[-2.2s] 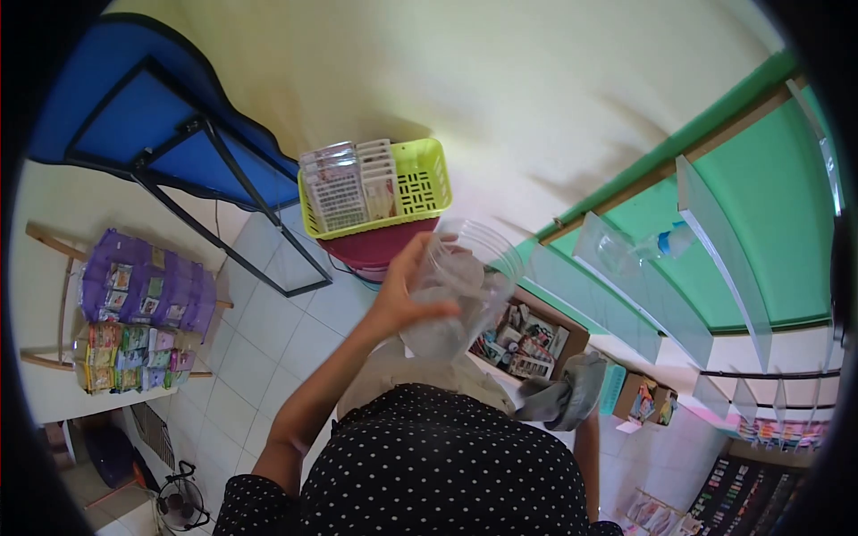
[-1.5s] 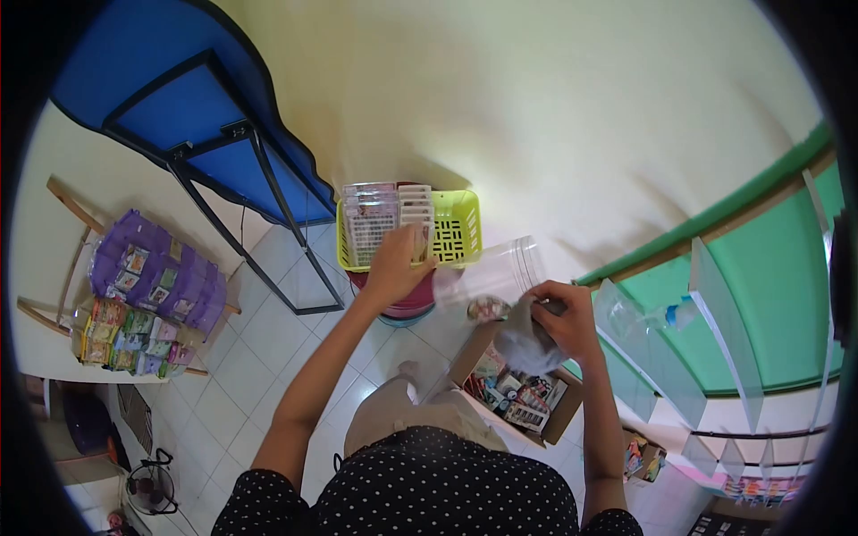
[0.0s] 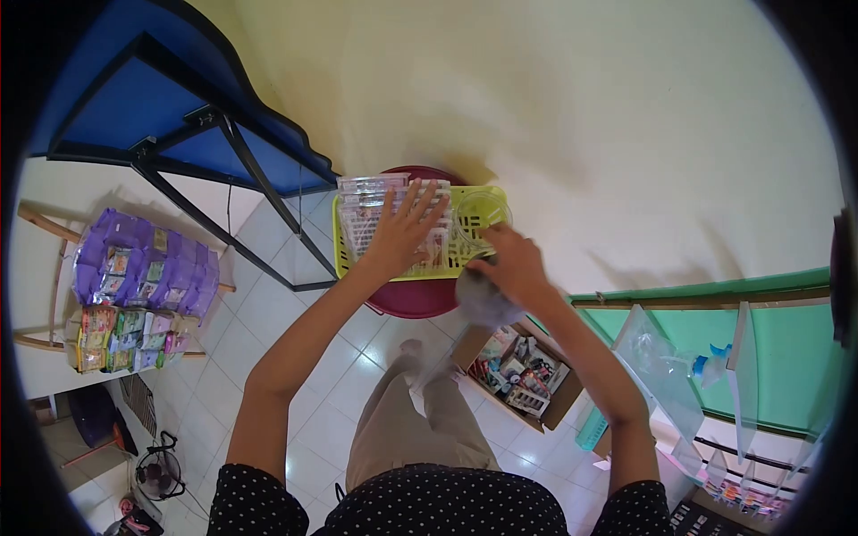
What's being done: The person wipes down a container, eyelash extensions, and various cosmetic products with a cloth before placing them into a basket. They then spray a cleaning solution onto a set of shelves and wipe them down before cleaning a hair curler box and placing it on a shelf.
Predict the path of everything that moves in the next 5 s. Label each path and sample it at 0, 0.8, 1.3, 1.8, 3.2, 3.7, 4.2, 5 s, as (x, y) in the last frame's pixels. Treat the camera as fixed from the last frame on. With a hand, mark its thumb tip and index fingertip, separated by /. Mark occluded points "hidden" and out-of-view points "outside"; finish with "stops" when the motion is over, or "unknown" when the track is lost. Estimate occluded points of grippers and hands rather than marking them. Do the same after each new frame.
gray cloth: (485, 295) (502, 267) (515, 266) (472, 205) (534, 255) (493, 388) (521, 453) (486, 421)
left hand: (425, 257)/(446, 198) (425, 257)/(446, 197) (450, 266)/(448, 193) (489, 251)/(466, 191) (460, 238)/(423, 180) (338, 256)/(306, 243) (524, 398)/(548, 386) (478, 335)/(481, 335)
right hand: (486, 255)/(484, 238) (505, 238)/(492, 237) (504, 244)/(494, 236) (495, 218)/(493, 208) (538, 229)/(548, 252) (496, 382)/(500, 394) (516, 462)/(512, 465) (484, 426)/(485, 424)

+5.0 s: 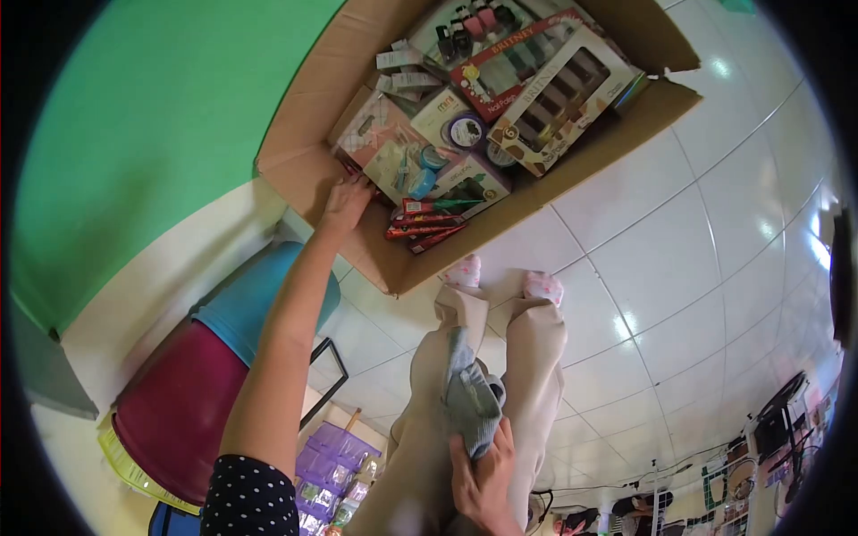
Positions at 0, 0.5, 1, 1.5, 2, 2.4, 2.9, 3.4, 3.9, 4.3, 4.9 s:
gray cloth: (472, 395) (453, 382) (458, 441) hidden hidden hidden hidden hidden hidden hidden hidden
pink and brown henna cones: hidden (379, 197) (360, 237) hidden hidden hidden hidden hidden hidden (109, 509) (104, 482)
left hand: (362, 200)/(370, 187) (368, 205)/(372, 184) (352, 255)/(354, 246) unknown
right hand: (454, 441)/(462, 420) (445, 431)/(448, 410) (461, 471)/(461, 462) unknown

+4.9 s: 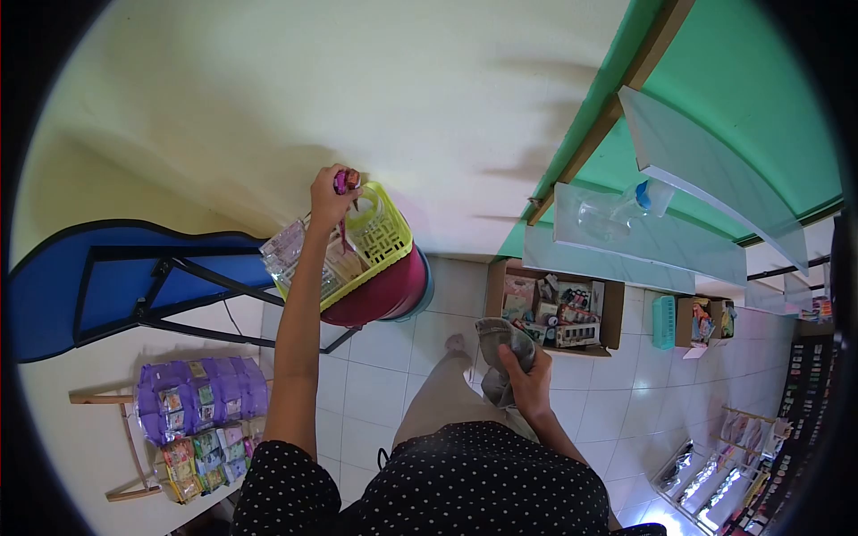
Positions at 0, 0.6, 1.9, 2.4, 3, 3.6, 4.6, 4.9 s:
gray cloth: (501, 358) (500, 359) (416, 350) (470, 355) (527, 383) (537, 435) (496, 420) (502, 420)
pink and brown henna cones: (347, 185) (359, 196) (377, 300) (356, 246) (351, 205) stops
left hand: (359, 191)/(349, 177) (368, 206)/(363, 200) (352, 277)/(382, 258) (339, 236)/(337, 221) (352, 195)/(337, 192) (556, 323)/(569, 309) (511, 325)/(517, 322) (534, 327)/(530, 328)
right hand: (503, 347)/(503, 343) (499, 350)/(501, 349) (408, 368)/(416, 315) (475, 332)/(462, 330) (538, 367)/(526, 365) (532, 413)/(521, 422) (491, 407)/(486, 404) (497, 406)/(493, 404)

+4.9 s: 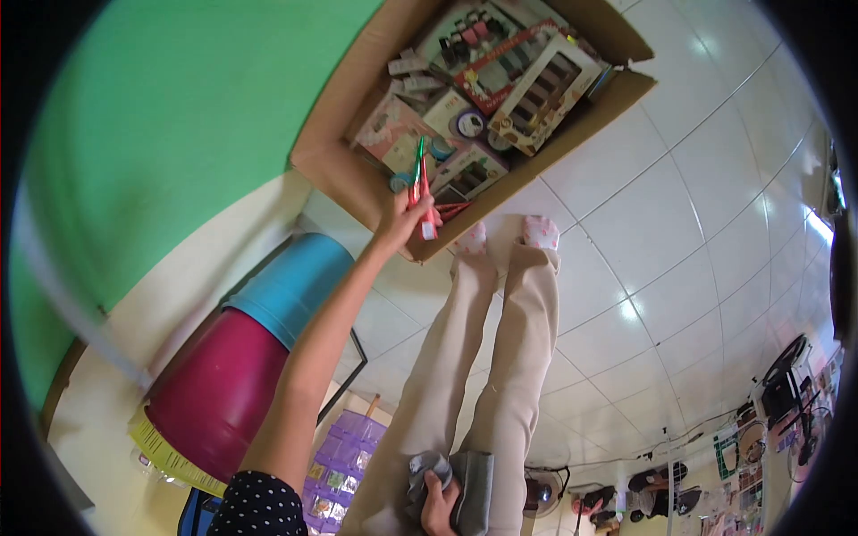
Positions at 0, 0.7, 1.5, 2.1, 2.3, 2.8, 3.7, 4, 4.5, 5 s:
gray cloth: (450, 488) hidden hidden hidden hidden outside outside outside outside outside
red and green henna cones: (422, 192) hidden hidden hidden hidden hidden (138, 500) (136, 478) outside outside

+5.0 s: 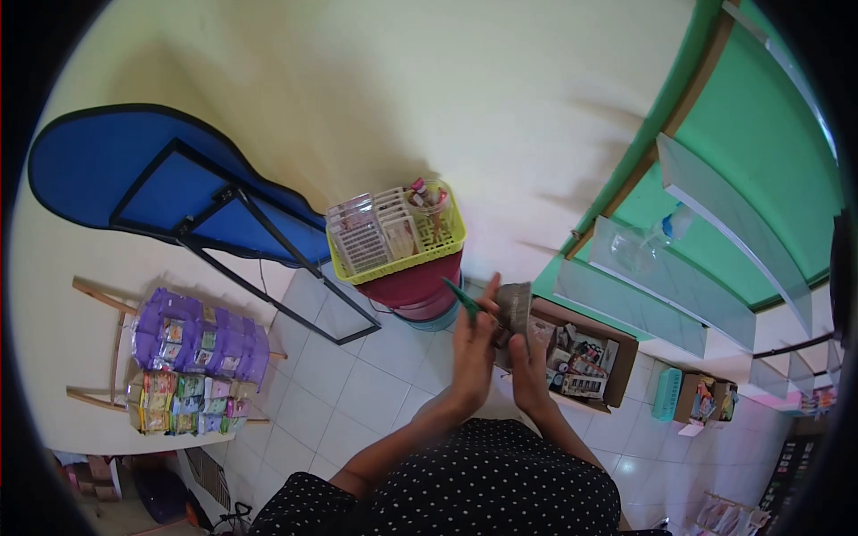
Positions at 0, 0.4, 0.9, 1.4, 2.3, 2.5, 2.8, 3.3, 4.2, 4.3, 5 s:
gray cloth: (513, 319) (513, 366) (535, 351) (540, 372) (540, 427) (506, 440) (508, 435) (498, 429) (491, 434) (490, 434) (635, 422)
red and green henna cones: (472, 308) (493, 313) (515, 340) (412, 163) (430, 197) stops
red and orange henna cones: hidden hidden hidden hidden (511, 368) (511, 368) (511, 368) (511, 368) (532, 365) (542, 363) (615, 393)
left hand: (478, 309)/(488, 303) (483, 305)/(498, 296) (502, 352)/(516, 321) (423, 154)/(415, 154) (554, 355)/(566, 352) (547, 371)/(556, 369) (520, 364)/(524, 361) (517, 367)/(520, 363) (535, 371)/(533, 369) (547, 370)/(544, 369) (621, 416)/(617, 405)
right hand: (513, 340)/(510, 312) (510, 336)/(513, 316) (516, 352)/(524, 326) (543, 358)/(546, 346) (533, 415)/(530, 417) (498, 430)/(493, 434) (505, 430)/(502, 433) (499, 426)/(498, 426) (490, 431)/(490, 431) (489, 432)/(488, 434) (607, 439)/(626, 417)

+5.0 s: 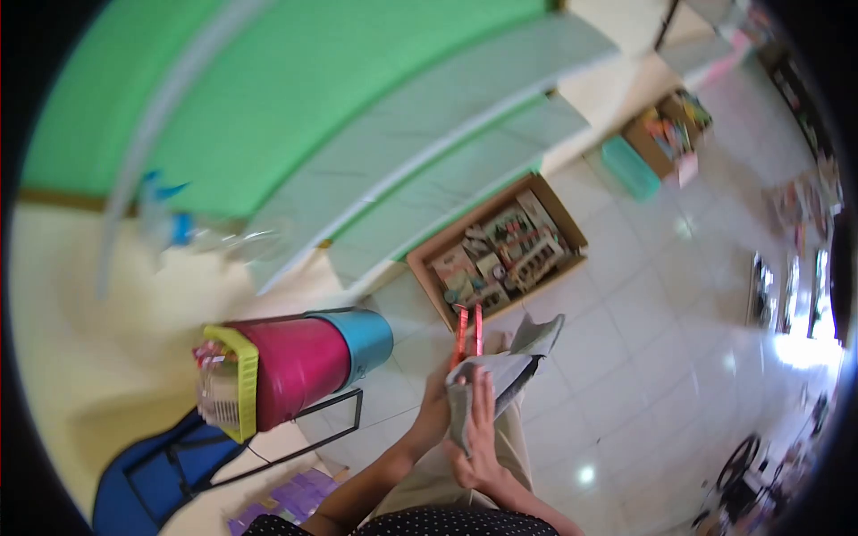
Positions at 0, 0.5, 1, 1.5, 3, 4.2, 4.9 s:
gray cloth: (499, 373) (382, 453) (238, 466) (202, 402) (289, 394) (494, 403) (479, 410)
red and orange henna cones: (468, 335) (285, 420) (240, 432) (234, 416) (183, 352) hidden hidden
left hand: (473, 380)/(473, 355) (255, 451)/(275, 422) (225, 448)/(244, 439) (226, 432)/(230, 422) (171, 355)/(188, 356) (455, 318)/(457, 304) (470, 315)/(468, 305)
right hand: (449, 444)/(470, 384) (407, 460)/(381, 422) (253, 469)/(224, 470) (169, 369)/(164, 351) (266, 363)/(267, 346) (471, 429)/(476, 416) (459, 429)/(462, 425)

